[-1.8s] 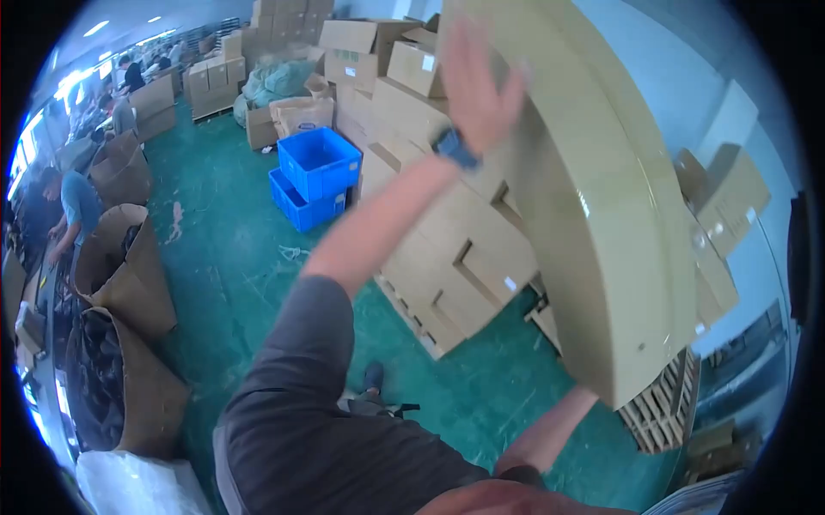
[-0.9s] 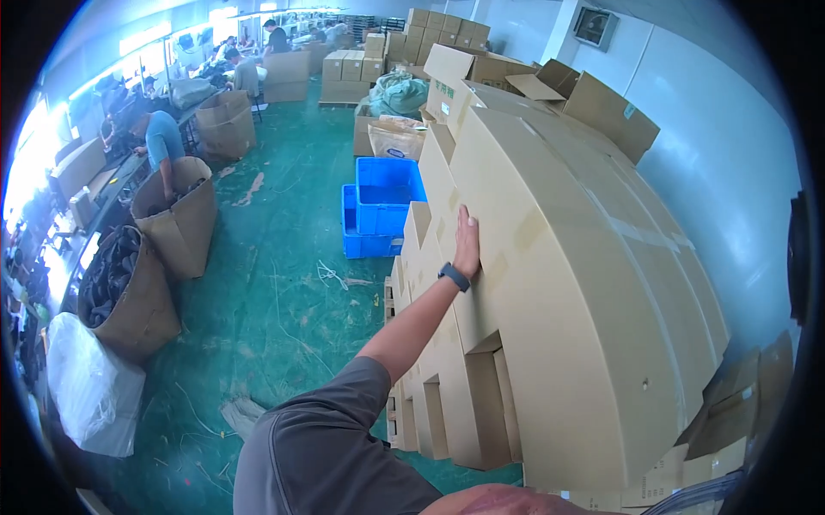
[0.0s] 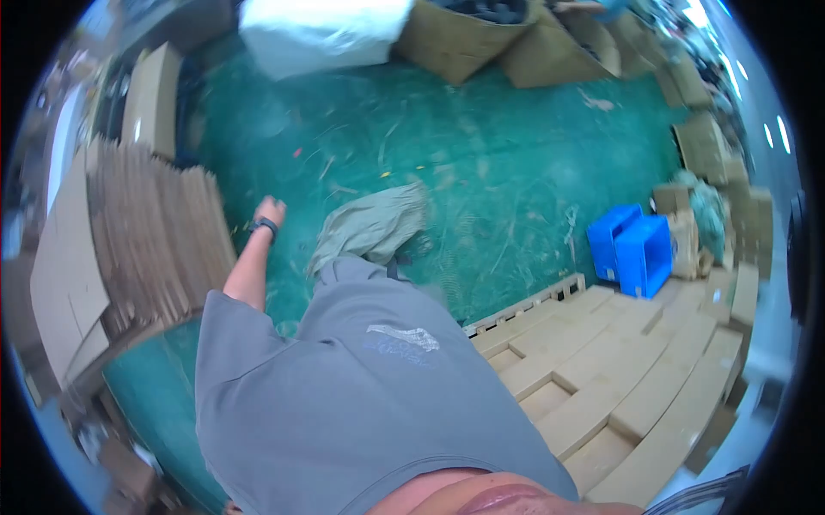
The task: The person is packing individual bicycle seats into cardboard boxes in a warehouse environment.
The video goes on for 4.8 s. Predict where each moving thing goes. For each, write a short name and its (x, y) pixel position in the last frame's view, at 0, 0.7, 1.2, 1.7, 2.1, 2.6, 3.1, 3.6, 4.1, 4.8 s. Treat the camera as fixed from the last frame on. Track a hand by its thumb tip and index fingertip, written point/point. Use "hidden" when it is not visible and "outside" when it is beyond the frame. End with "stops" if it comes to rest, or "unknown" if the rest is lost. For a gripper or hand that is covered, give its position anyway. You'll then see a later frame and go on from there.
long cardboard carton, folded from flat: (67, 264) (67, 264) (67, 264) (67, 264) (57, 274) (55, 235) (55, 171) (124, 65) (128, 54) (118, 68)
left hand: (281, 205)/(273, 206) (263, 213)/(264, 221) (244, 223)/(246, 233) (152, 122)/(145, 123) (98, 173)/(74, 204) (98, 138)/(84, 156) (130, 85)/(135, 99) (122, 66)/(134, 85) (153, 56)/(152, 55) (109, 117)/(101, 134)
right hand: (498, 348)/(500, 349) (373, 111)/(374, 110) (276, 54)/(280, 56) (276, 61)/(279, 61) (231, 37)/(235, 37) (70, 155)/(78, 164) (91, 84)/(86, 91) (111, 35)/(108, 45) (96, 50)/(82, 60) (99, 52)/(95, 60)

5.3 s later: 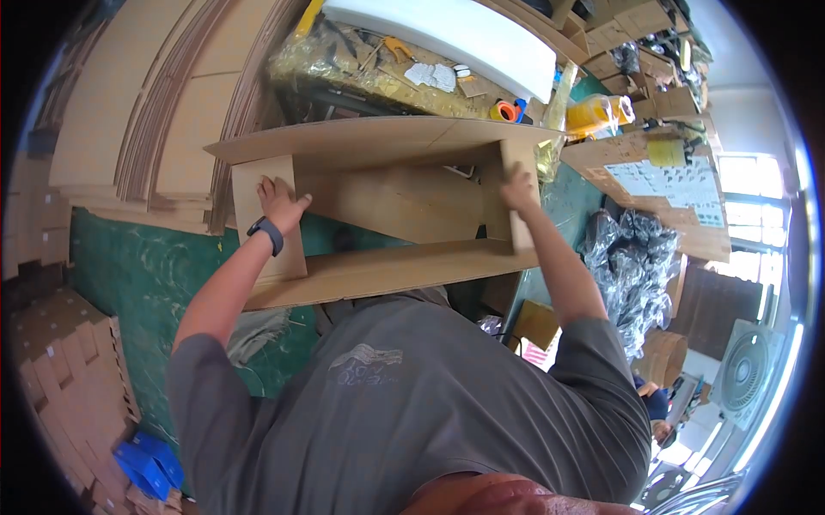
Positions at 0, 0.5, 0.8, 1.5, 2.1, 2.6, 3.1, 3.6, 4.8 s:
long cardboard carton, folded from flat: (393, 206) (418, 191) (429, 200) (412, 199) (375, 212) (376, 214) (400, 203) (338, 207) (446, 207)
orange and blue tape dispenser: (508, 112) (508, 112) (508, 112) (514, 114) (399, 101) (431, 150) (430, 285) (320, 262) (549, 193)
left hand: (318, 190)/(292, 167) (321, 247)/(306, 211) (338, 228)/(317, 198) (377, 217)/(375, 155) (394, 213)/(387, 153) (393, 214)/(387, 153) (386, 210)/(380, 153) (289, 277)/(299, 236) (474, 183)/(444, 163)
right hand: (520, 191)/(535, 170) (468, 116)/(468, 97) (463, 191)/(464, 168) (514, 122)/(517, 120) (402, 83)/(398, 90) (417, 137)/(431, 137) (423, 284)/(429, 272) (361, 291)/(328, 261) (561, 205)/(549, 194)

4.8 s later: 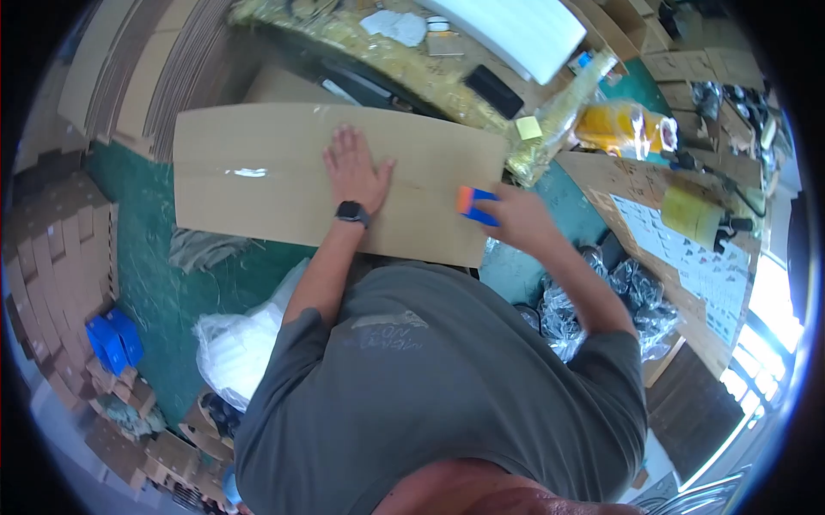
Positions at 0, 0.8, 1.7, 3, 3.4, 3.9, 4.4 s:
long cardboard carton, folded from flat: (338, 180) (369, 168) (376, 160) (356, 168) (323, 170) (282, 163) (358, 166)
orange and blue tape dispenser: (478, 205) (560, 96) (558, 98) (487, 95) (509, 103) stops
black smartphone: (494, 91) (494, 91) (579, 93) (559, 69) stops
left hand: (389, 161)/(355, 130) (372, 161)/(341, 129) (373, 156)/(344, 123) (378, 159)/(345, 127) (342, 163)/(319, 125) (132, 153)/(149, 135) (192, 135)/(219, 138)
right hand: (492, 227)/(480, 206) (537, 104)/(543, 90) (566, 102)/(594, 112) (498, 96)/(497, 100) (504, 135)/(521, 139) (542, 301)/(546, 281) (467, 267)/(464, 257)

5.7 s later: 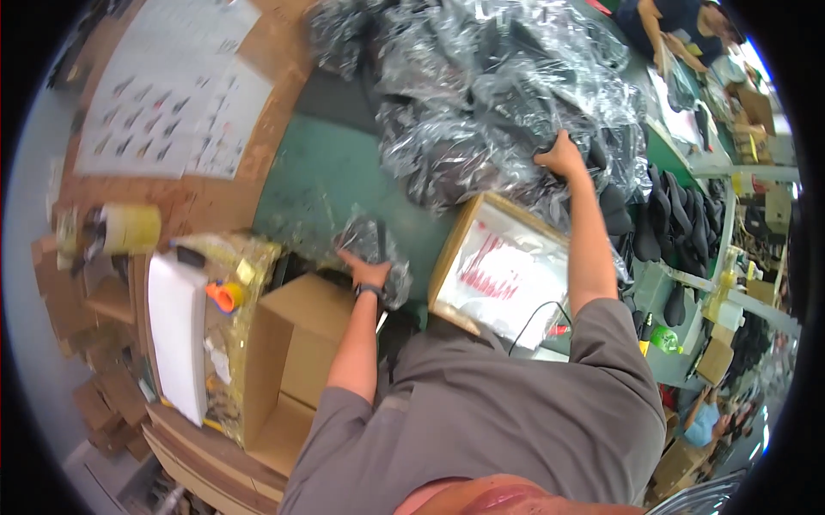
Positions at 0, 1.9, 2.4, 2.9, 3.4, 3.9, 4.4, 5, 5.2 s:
black bicycle seat in plastic bag: (374, 255) (302, 411) stops
black bicycle seat in plastic bag: (531, 136) (311, 394) stops
black bicycle seat in plastic bag: hidden (465, 161) (359, 269) (326, 355) (315, 378) hidden hidden (317, 376) (317, 376)
black bicycle seat in plastic bag: hidden hidden (568, 63) (372, 338) (324, 363) hidden hidden (324, 356) (324, 356)
black bicycle seat in plastic bag: hidden hidden hidden hidden hidden (559, 46) (328, 264) (335, 321) (339, 326)
black bicycle seat in plastic bag: hidden hidden hidden hidden hidden hidden (491, 49) (334, 335) (335, 330)
left hand: (388, 258)/(341, 244) (330, 305)/(321, 289) (369, 294)/(365, 277) (338, 373)/(332, 374) (315, 388)/(300, 388) (431, 201)/(417, 175) (364, 313)/(347, 286) (355, 330)/(348, 331) (350, 332)/(344, 335)
right hand: (544, 158)/(562, 137) (497, 170)/(489, 139) (546, 80)/(538, 54) (318, 354)/(317, 345) (292, 345)/(286, 331) (552, 74)/(573, 78) (504, 46)/(491, 37) (305, 338)/(290, 332) (311, 332)/(307, 336)

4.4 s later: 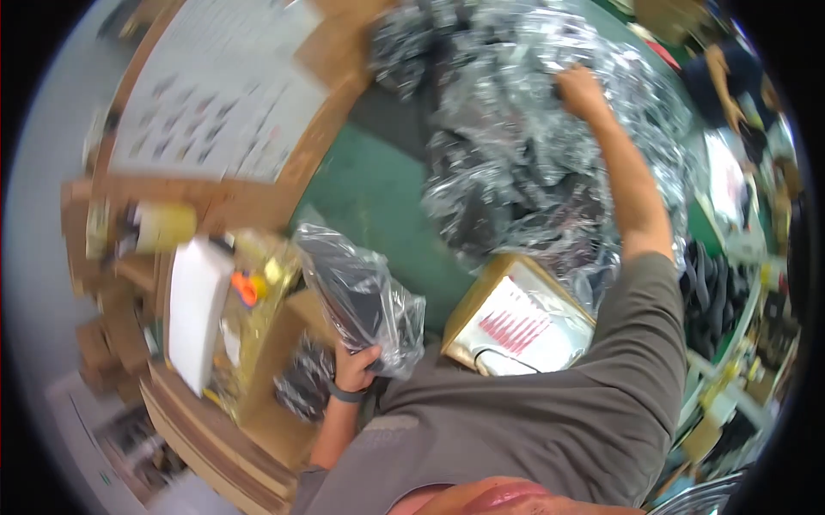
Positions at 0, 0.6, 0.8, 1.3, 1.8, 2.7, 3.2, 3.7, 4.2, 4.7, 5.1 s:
white foam sheet: (196, 309) (196, 309) (196, 309) (196, 309) (196, 309) (196, 309) (196, 309) (196, 309) (197, 304) (278, 405) (291, 384)
black bicycle seat in plastic bag: (355, 294) (350, 323) (353, 327) (340, 339) (340, 339) (340, 339) (340, 339) (340, 339) (340, 339) hidden hidden
black bicycle seat in plastic bag: (561, 93) (346, 350) (348, 336) (350, 326) (350, 326) (350, 326) (350, 326) (350, 326) (350, 326) (350, 326) hidden
black bicycle seat in plastic bag: hidden hidden hidden (494, 205) (328, 271) (381, 279) (378, 287) (350, 321) (353, 319) (353, 319) hidden
black bicycle seat in plastic bag: hidden hidden hidden hidden hidden hidden hidden hidden (372, 294) (411, 258) (418, 236)
left hand: (378, 348)/(368, 317) (367, 337)/(360, 336) (362, 337)/(355, 337) (316, 368)/(306, 360) (354, 362)/(346, 350) (319, 418)/(307, 408) (321, 422)/(314, 414) (221, 345)/(213, 340) (204, 299)/(202, 291) (333, 393)/(333, 388) (346, 342)/(345, 327)
right hand: (575, 96)/(564, 82) (318, 354)/(305, 343) (324, 335)/(320, 337) (473, 192)/(488, 180) (331, 305)/(311, 294) (363, 307)/(381, 290) (373, 321)/(369, 289) (337, 348)/(333, 320) (453, 403)/(479, 379) (440, 248)/(421, 219) (419, 235)/(427, 202)

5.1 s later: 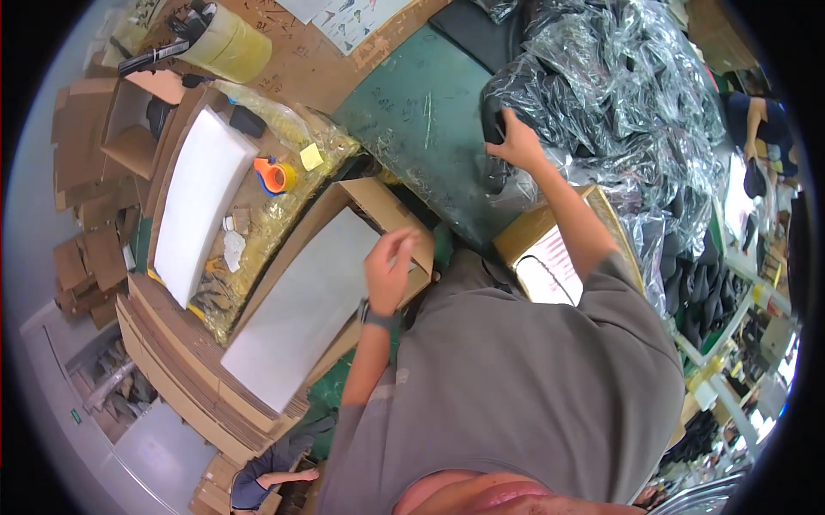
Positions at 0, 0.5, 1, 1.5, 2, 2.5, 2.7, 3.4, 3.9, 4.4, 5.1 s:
black bicycle seat in plastic bag: (499, 144) (532, 182) (397, 225) (272, 349) (293, 327) (278, 325) (283, 324) (318, 314) (318, 314) hidden hidden
black bicycle seat in plastic bag: hidden (554, 102) (518, 92) (459, 115) (358, 266) (299, 306) (301, 318) (301, 318) hidden hidden hidden
bare black bicycle seat: hidden hidden hidden hidden hidden hidden hidden (490, 138) (632, 103) (639, 152) (620, 260)
clear plastic bag: hidden hidden hidden hidden hidden hidden hidden hidden (553, 256) (553, 256) (589, 169)
left hand: (410, 242)/(407, 227) (519, 176)/(531, 176) (389, 281)/(417, 253) (299, 355)/(285, 356) (306, 346)/(299, 338) (280, 322)/(272, 312) (297, 332)/(281, 326) (441, 211)/(436, 192) (607, 118)/(595, 81) (621, 165)/(613, 155) (615, 212)/(617, 204)
right hand: (490, 147)/(502, 117) (511, 192)/(521, 157) (518, 122)/(529, 112) (477, 149)/(474, 138) (385, 276)/(374, 239) (326, 326)/(318, 295) (322, 344)/(310, 330) (487, 147)/(495, 127) (633, 177)/(650, 159) (629, 185)/(641, 181) (591, 314)/(611, 281)

